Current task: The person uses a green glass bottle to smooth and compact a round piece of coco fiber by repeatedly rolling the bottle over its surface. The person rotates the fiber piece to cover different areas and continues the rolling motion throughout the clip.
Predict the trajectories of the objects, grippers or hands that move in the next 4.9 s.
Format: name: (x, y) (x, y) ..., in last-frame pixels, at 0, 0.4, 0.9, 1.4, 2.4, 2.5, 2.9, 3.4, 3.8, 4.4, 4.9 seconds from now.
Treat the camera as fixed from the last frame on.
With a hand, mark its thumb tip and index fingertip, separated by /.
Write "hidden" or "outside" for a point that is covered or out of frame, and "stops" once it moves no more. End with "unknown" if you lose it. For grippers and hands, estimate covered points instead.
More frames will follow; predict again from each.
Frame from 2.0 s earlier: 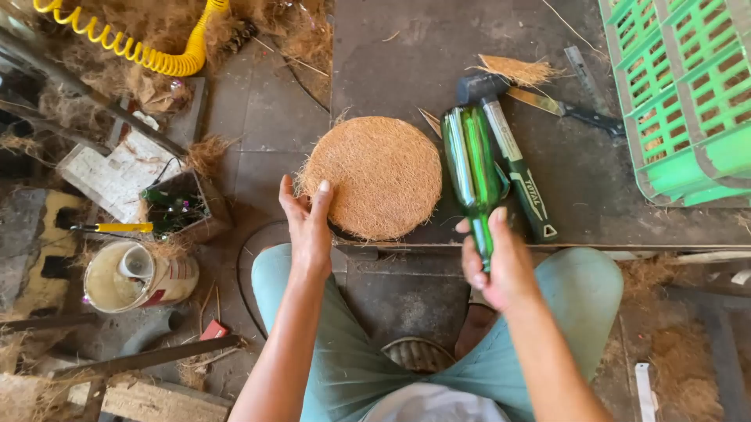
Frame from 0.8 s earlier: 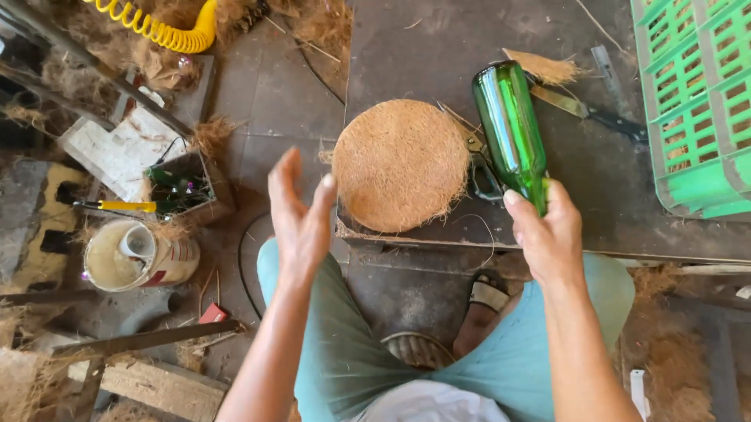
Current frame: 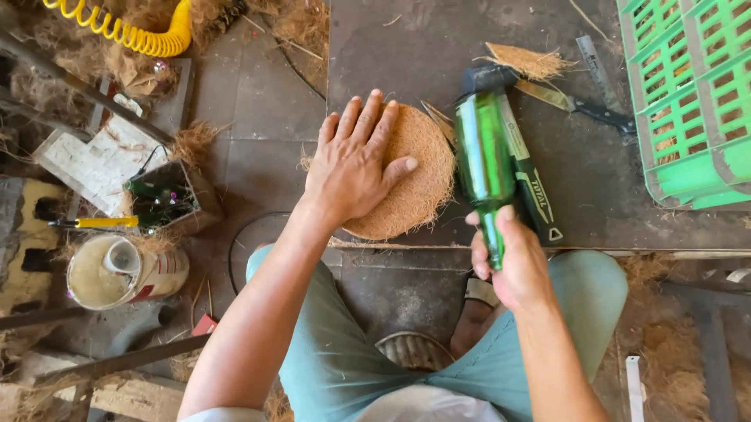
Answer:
green glass bottle: (487, 166) (487, 189) (508, 125) (471, 136) (490, 144) (476, 152) (479, 178) (472, 206) (465, 218) (478, 197) (500, 129)
left hand: (419, 156)/(392, 105) (389, 122)/(368, 74) (340, 173)/(313, 143) (423, 165)/(389, 114) (410, 160)/(377, 111) (411, 162)/(378, 112) (412, 163)/(383, 112) (412, 160)/(382, 113) (414, 160)/(384, 113) (411, 163)/(381, 111) (335, 169)/(300, 134)
right hand: (509, 209)/(471, 215) (468, 231)/(458, 243) (478, 189)/(482, 179) (505, 177)/(502, 180) (516, 184)/(498, 198) (510, 189)/(488, 203) (526, 207)/(466, 221) (502, 242)/(448, 249) (480, 256)/(424, 267) (507, 232)/(455, 251) (480, 178)/(466, 183)

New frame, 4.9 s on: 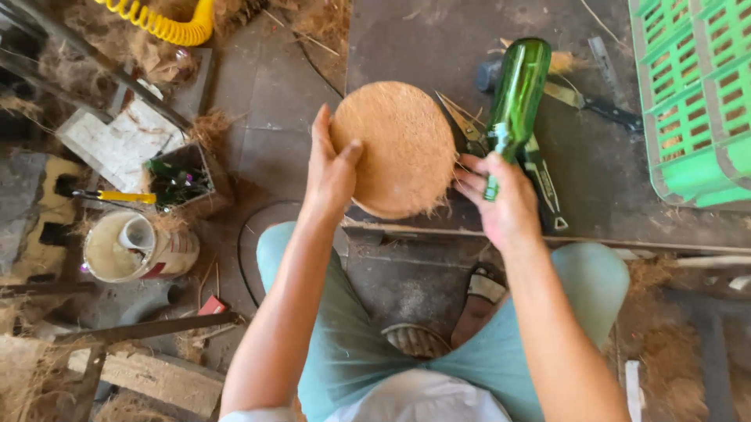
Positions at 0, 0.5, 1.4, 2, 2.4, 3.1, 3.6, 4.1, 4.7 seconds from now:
green glass bottle: (513, 111) (507, 164) (483, 181) (486, 136) (506, 157) (508, 194) (490, 195) (485, 172) (402, 194)
round coco fiber piece: (392, 149) (396, 152) (396, 148) (402, 141) (402, 138) (405, 140) (403, 140) stops
left hand: (356, 142)/(323, 109) (423, 132)/(403, 85) (360, 106)/(356, 79) (377, 106)/(357, 79) (377, 103)/(352, 74) (385, 100)/(356, 76) (385, 102)/(356, 77) (381, 104)/(351, 72) (342, 106)/(346, 85)
right hand: (492, 158)/(478, 164) (505, 208)/(519, 180) (474, 210)/(452, 202) (501, 179)/(514, 156) (530, 186)/(491, 194) (514, 237)/(458, 227) (507, 234)/(452, 234) (511, 202)/(459, 218) (420, 253)/(423, 241)

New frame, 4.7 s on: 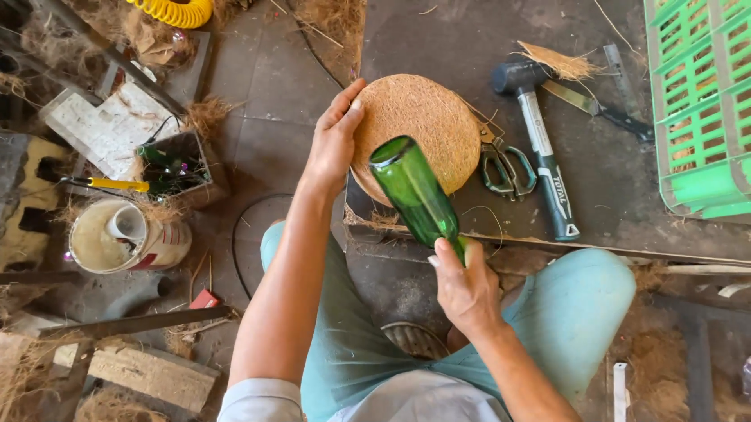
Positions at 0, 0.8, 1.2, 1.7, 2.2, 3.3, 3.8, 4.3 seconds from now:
green glass bottle: (419, 198) (491, 59) (447, 58) (534, 57) (581, 77) (512, 153) (461, 148) (449, 127)
round coco fiber piece: (415, 141) (400, 140) (407, 139) (435, 122) (463, 155) (419, 163) (407, 166) (397, 166)
left hand: (360, 103)/(364, 81) (321, 109)/(315, 91) (373, 142)/(335, 128) (409, 137)/(376, 72) (453, 212)/(417, 113) (420, 233)/(365, 119) (408, 217)/(334, 114) (388, 218)/(320, 119)
right hand: (433, 258)/(443, 248) (542, 104)/(544, 84) (476, 89)/(470, 95) (538, 119)/(516, 105) (567, 150)/(555, 128) (569, 210)/(550, 202) (538, 180)/(533, 187) (517, 175)/(483, 176)

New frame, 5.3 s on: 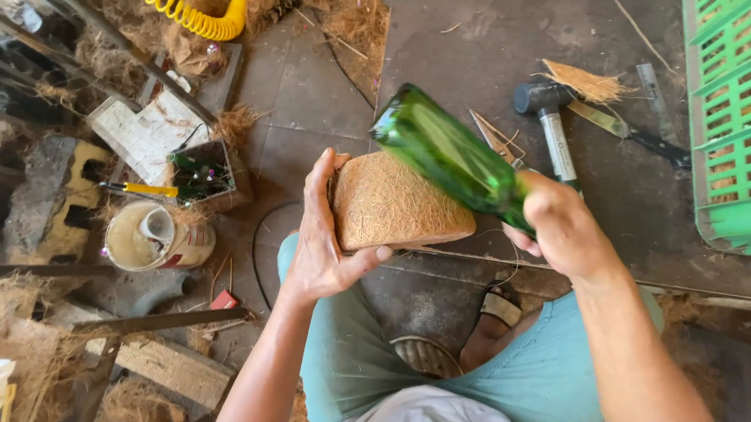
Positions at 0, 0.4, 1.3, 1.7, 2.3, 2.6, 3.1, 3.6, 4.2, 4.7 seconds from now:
green glass bottle: (455, 161) (466, 168) (518, 210) (503, 200) (501, 195) (555, 191) (497, 204) (484, 215) (492, 178) (462, 159)
round coco fiber piece: (401, 200) (403, 198) (421, 204) (415, 207) (419, 209) (425, 213) (439, 201) (432, 209) (415, 214) (409, 210)
left hand: (387, 252)/(330, 155) (391, 254)/(338, 154) (421, 261)/(371, 155) (410, 268)/(361, 151) (423, 256)/(380, 145) (427, 258)/(377, 148) (445, 254)/(397, 151) (438, 264)/(391, 156) (407, 270)/(367, 156) (406, 260)/(350, 151)
right hand: (534, 203)/(508, 223) (534, 188)/(493, 210) (526, 287)/(526, 253) (553, 245)/(505, 259) (539, 243)/(486, 247) (563, 264)/(540, 241) (561, 249)/(536, 207) (533, 281)/(554, 219) (565, 205)/(562, 251) (542, 164)/(550, 224)

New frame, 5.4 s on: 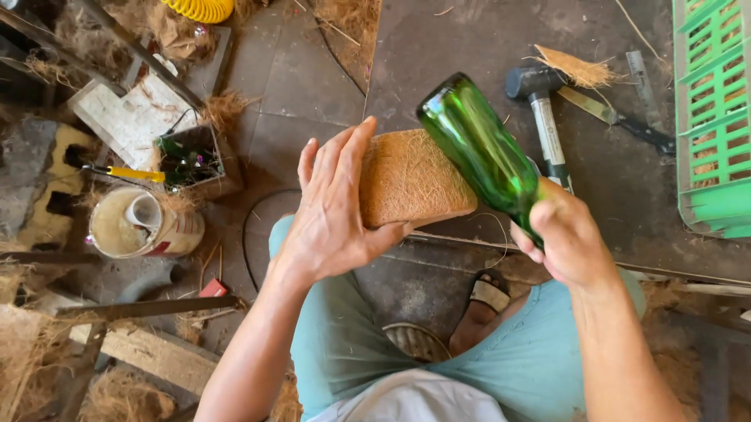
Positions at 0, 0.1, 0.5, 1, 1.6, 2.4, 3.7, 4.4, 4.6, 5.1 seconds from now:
green glass bottle: (483, 152) (490, 168) (483, 159) (450, 199) (472, 145) (492, 148) (533, 185) (473, 173) (499, 142) (484, 160)
round coco fiber piece: (414, 179) (411, 179) (417, 179) (417, 175) (413, 179) (427, 181) (450, 155) (435, 152) (427, 152) (421, 153)
left hand: (405, 231)/(369, 124) (404, 227)/(366, 123) (404, 226)/(371, 122) (405, 224)/(367, 122) (404, 225)/(357, 121) (422, 231)/(400, 115) (436, 121)/(435, 93) (411, 112)/(411, 97) (408, 113)/(408, 96) (400, 111)/(407, 99)
right hand: (539, 209)/(504, 205) (536, 238)/(519, 225) (541, 218)/(508, 208) (525, 241)/(508, 212) (533, 169)/(513, 217) (498, 206)/(477, 178) (555, 255)/(556, 219) (539, 223)/(534, 245) (570, 173)/(530, 194) (529, 225)/(535, 195)

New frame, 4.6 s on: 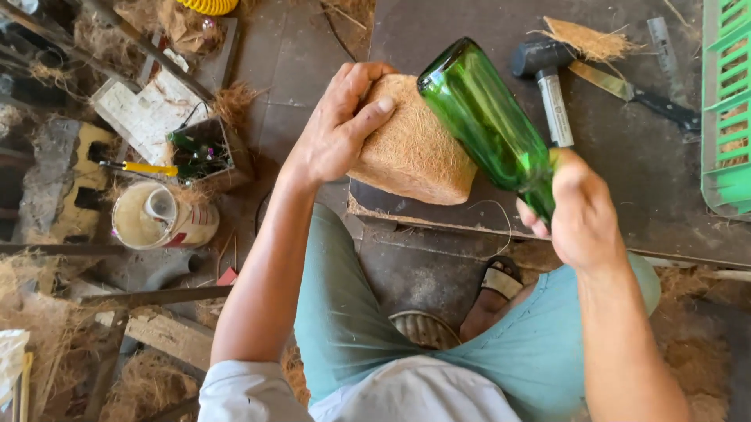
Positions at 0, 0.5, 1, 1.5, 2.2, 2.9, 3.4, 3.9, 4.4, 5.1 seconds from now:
green glass bottle: (493, 127) (476, 146) (459, 156) (442, 175) (506, 113) (533, 117) (443, 192) (447, 150) (446, 156) (500, 138)
round coco fiber piece: (414, 140) (409, 141) (407, 139) (399, 127) (390, 132) (412, 144) (401, 139) (395, 146) (391, 144) (385, 137)
left hand: (390, 99)/(395, 82) (382, 98)/(394, 85) (374, 90)/(387, 83) (355, 84)/(372, 76) (308, 96)/(343, 55) (311, 106)/(356, 78) (370, 80)/(397, 67) (363, 76)/(394, 61) (363, 81)/(388, 72) (346, 79)/(366, 70)
right hand: (567, 158)/(528, 181) (521, 214)/(532, 182) (517, 219)/(518, 209) (494, 225)/(488, 225) (483, 173)/(473, 162) (496, 197)/(496, 164) (479, 251)/(518, 182) (500, 214)/(512, 187) (505, 207)/(498, 234) (493, 233)/(494, 201)

